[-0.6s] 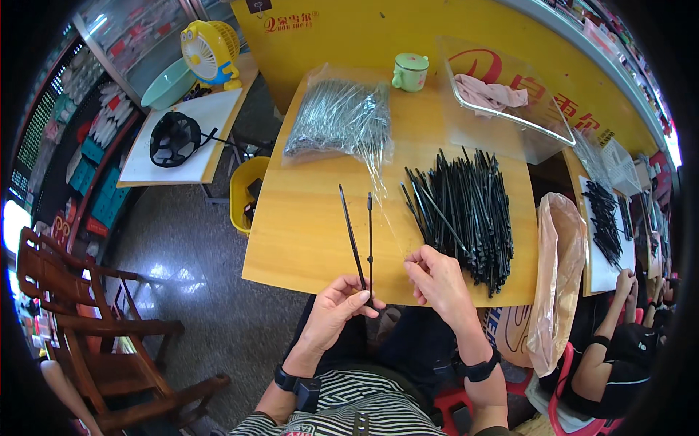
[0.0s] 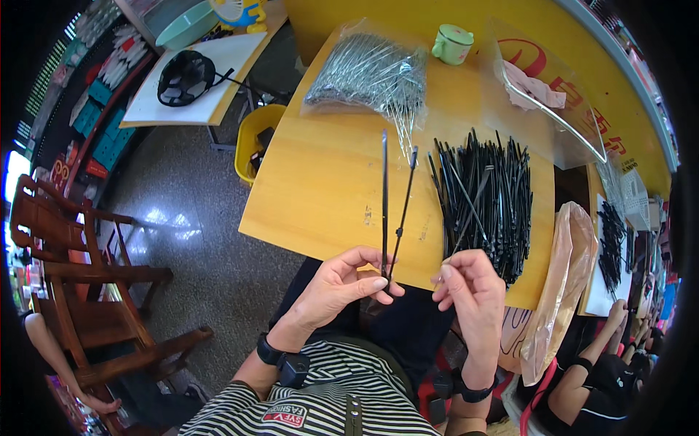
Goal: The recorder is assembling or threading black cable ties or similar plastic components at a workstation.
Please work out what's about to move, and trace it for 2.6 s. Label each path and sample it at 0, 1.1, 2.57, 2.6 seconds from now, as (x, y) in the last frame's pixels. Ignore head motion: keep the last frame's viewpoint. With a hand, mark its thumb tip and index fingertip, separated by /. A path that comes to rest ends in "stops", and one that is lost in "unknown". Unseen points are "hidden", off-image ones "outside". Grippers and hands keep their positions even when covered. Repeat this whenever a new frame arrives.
thin silver metal wire: (471, 215) (428, 228) (414, 215) (415, 215)
left hand: (381, 276)/(390, 259) (373, 297)/(379, 266) (366, 280)/(367, 278) (366, 278)/(367, 277)
right hand: (444, 271)/(445, 269) (403, 266)/(400, 271) (388, 257)/(387, 256) (386, 255)/(387, 254)

